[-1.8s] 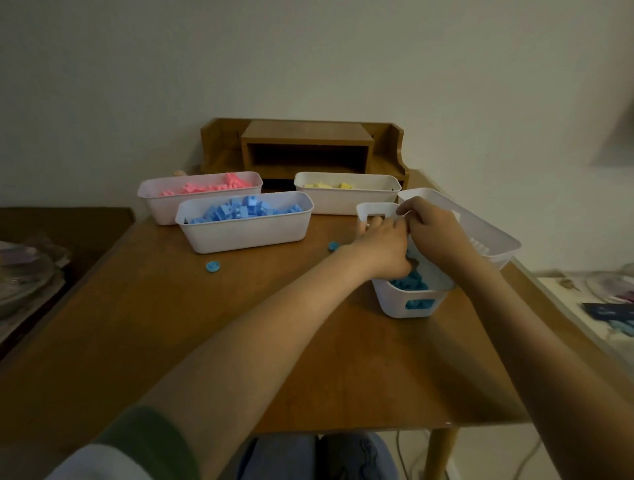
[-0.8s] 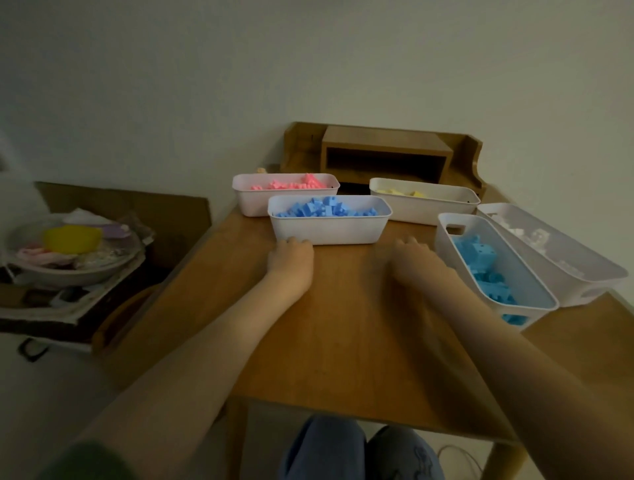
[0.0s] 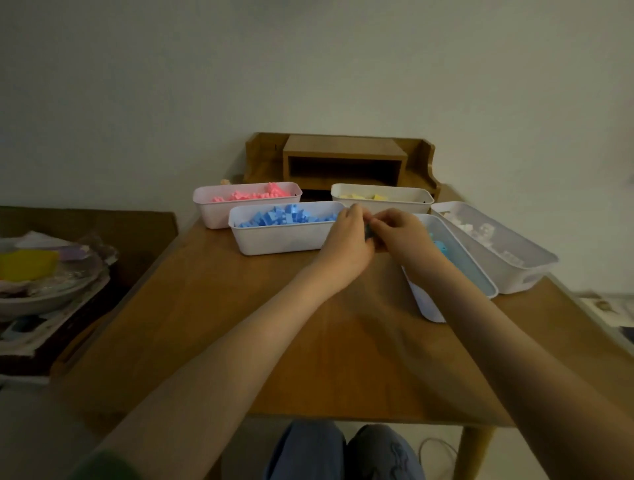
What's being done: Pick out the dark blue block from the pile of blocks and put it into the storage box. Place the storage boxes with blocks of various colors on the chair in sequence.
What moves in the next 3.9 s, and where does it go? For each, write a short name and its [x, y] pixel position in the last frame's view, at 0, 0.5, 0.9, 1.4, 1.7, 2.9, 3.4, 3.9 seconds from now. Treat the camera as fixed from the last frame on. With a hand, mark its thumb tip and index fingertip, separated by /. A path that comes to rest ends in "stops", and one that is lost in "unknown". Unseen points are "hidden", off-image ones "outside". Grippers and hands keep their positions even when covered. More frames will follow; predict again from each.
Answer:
white bin of pink blocks: [247, 201] [247, 201] [247, 201] [247, 201] [247, 201] [256, 209] [290, 235] [302, 243]
white bin of light blue blocks: [286, 227] [293, 225] [294, 231] [336, 238] [351, 246] [353, 239] stops
left hand: [375, 230]/[375, 216] [285, 242]/[276, 208] [278, 232]/[270, 226] [306, 221]/[307, 213] [315, 225]/[317, 235] [237, 218]/[233, 215] [250, 205]/[255, 213] [230, 190]/[225, 180]
right hand: [369, 217]/[365, 220] [409, 224]/[409, 210] [325, 227]/[323, 201] [348, 241]/[348, 235] [346, 231]/[359, 210] [237, 210]/[250, 192] [255, 193]/[264, 203] [254, 184]/[259, 185]

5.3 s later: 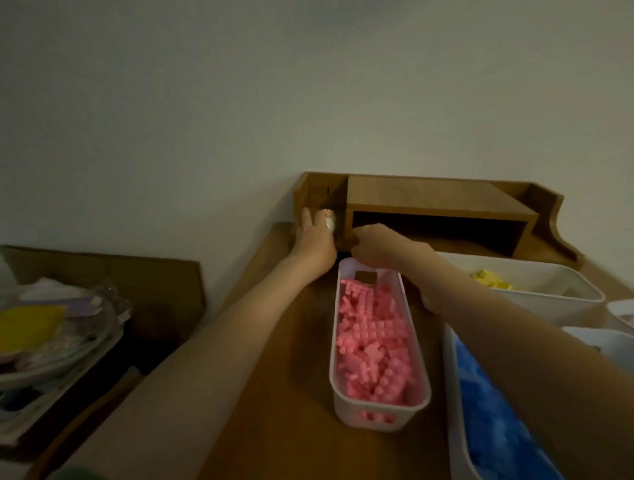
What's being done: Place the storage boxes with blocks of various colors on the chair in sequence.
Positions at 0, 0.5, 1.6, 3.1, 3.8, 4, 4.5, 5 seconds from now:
white bin of pink blocks: [375, 344] [363, 341] outside outside stops
white bin of light blue blocks: [500, 411] [500, 411] [500, 411] [500, 411] [500, 411] [508, 387] [344, 411] outside
left hand: [329, 236]/[321, 212] [320, 399]/[323, 404] outside outside outside outside outside outside
right hand: [349, 250]/[354, 253] [357, 324]/[357, 290] outside outside outside/[386, 461] outside/[488, 431] outside outside

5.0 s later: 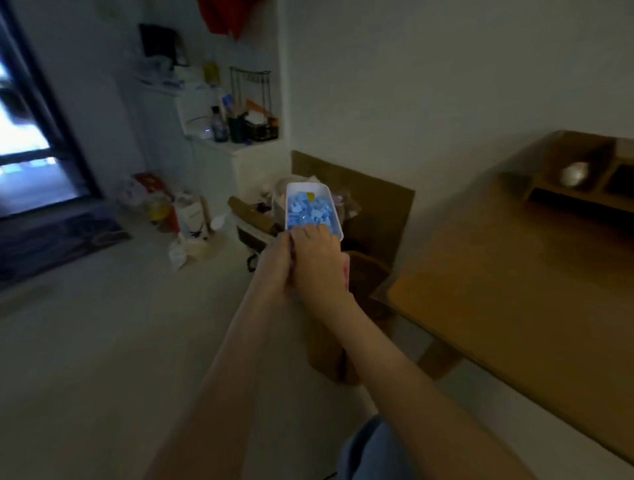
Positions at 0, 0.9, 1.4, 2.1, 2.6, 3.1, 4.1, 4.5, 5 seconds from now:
white bin of pink blocks: [346, 272] [330, 268] [320, 273] [330, 273] [332, 280] stops
white bin of light blue blocks: [311, 215] [360, 251] [349, 282] stops
white bin of teal blocks: hidden hidden hidden hidden hidden hidden outside outside [552, 229]
left hand: [304, 258]/[302, 249] [345, 273]/[343, 278] [329, 297]/[327, 299] [339, 295]/[337, 294] [318, 274]/[318, 269] [363, 198]/[372, 190] outside outside [509, 220]/[502, 227]
right hand: [292, 256]/[293, 245] [368, 275]/[372, 268] [356, 300]/[360, 295] [354, 299]/[365, 297] [323, 282]/[317, 283] [364, 210]/[351, 214] outside outside [500, 237]/[507, 220]

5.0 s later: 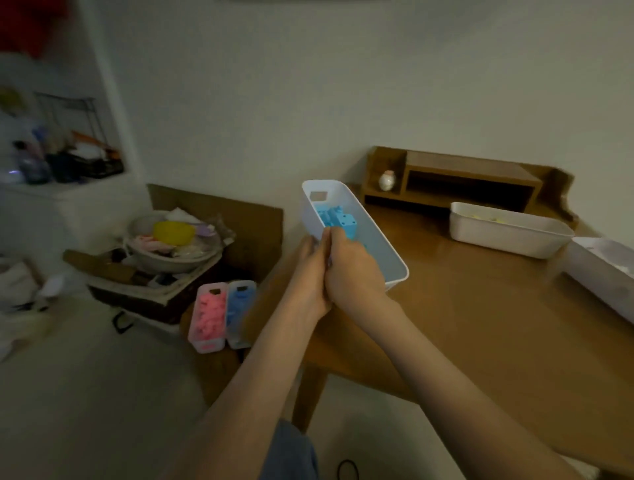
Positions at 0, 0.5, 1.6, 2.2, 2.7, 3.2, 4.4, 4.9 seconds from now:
white bin of pink blocks: [209, 317] [209, 317] [205, 313] [193, 310] [193, 322] stops
white bin of teal blocks: [351, 236] [140, 261] [275, 310] [259, 309] [263, 315] stops
white bin of white blocks: [606, 272] [606, 272] [606, 272] [606, 272] [606, 272] [606, 272] [629, 295] [417, 265]
left hand: [331, 231]/[334, 236] [118, 270]/[127, 267] [223, 321]/[215, 319] [214, 314]/[206, 312] [94, 362]/[90, 365] [260, 264]/[264, 258] [543, 293]/[568, 263] [418, 267]/[420, 255]
right hand: [324, 248]/[328, 231] [111, 281]/[111, 263] [283, 319]/[285, 317] [268, 325]/[285, 322] [123, 361]/[132, 341] [257, 312]/[257, 276] [615, 304]/[616, 309] [442, 277]/[437, 277]

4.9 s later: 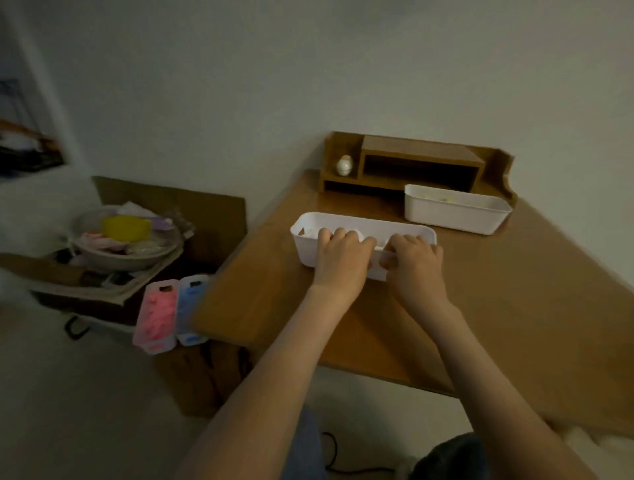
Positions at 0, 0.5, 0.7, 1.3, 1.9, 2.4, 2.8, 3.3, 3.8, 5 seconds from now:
white bin of white blocks: [363, 244] [80, 261] outside [156, 286] [181, 274] [167, 272] [172, 276] stops
white bin of yellow blocks: [457, 209] [457, 209] [457, 209] [457, 209] [457, 209] [457, 209] [457, 209] [457, 209] [457, 209] [294, 196]
left hand: [369, 247]/[372, 236] [143, 270]/[138, 261] [72, 296]/[69, 278] [162, 309]/[161, 296] [185, 310]/[184, 297] [155, 292]/[147, 277] [42, 304]/[31, 288] [194, 223]/[197, 214] [407, 217]/[402, 204] [274, 203]/[263, 171]
right hand: [391, 256]/[386, 256] [156, 265]/[148, 260] [89, 300]/[73, 279] [187, 297]/[184, 294] [193, 298]/[199, 278] [158, 297]/[164, 283] [34, 307]/[35, 289] [202, 229]/[190, 210] [427, 230]/[436, 199] [290, 195]/[288, 198]

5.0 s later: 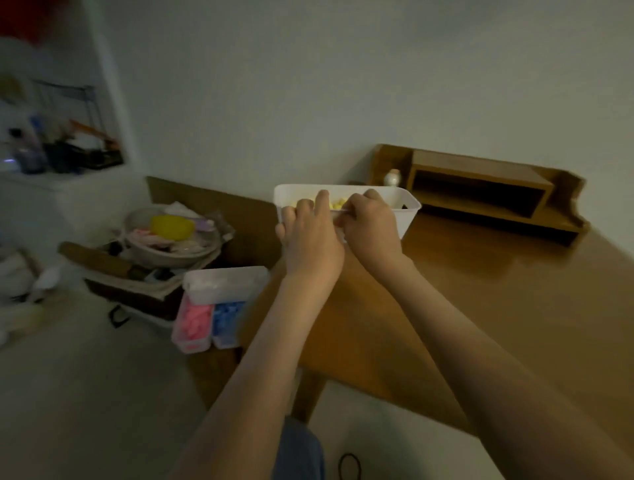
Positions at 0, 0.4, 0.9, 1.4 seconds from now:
white bin of yellow blocks: [347, 210] [158, 260] [211, 312] [230, 308]
left hand: [332, 216]/[323, 184] [128, 258]/[128, 257] [187, 316]/[190, 316] [208, 317]/[214, 321]
right hand: [347, 209]/[344, 212] [148, 260]/[152, 261] [206, 315]/[206, 313] [249, 323]/[240, 310]

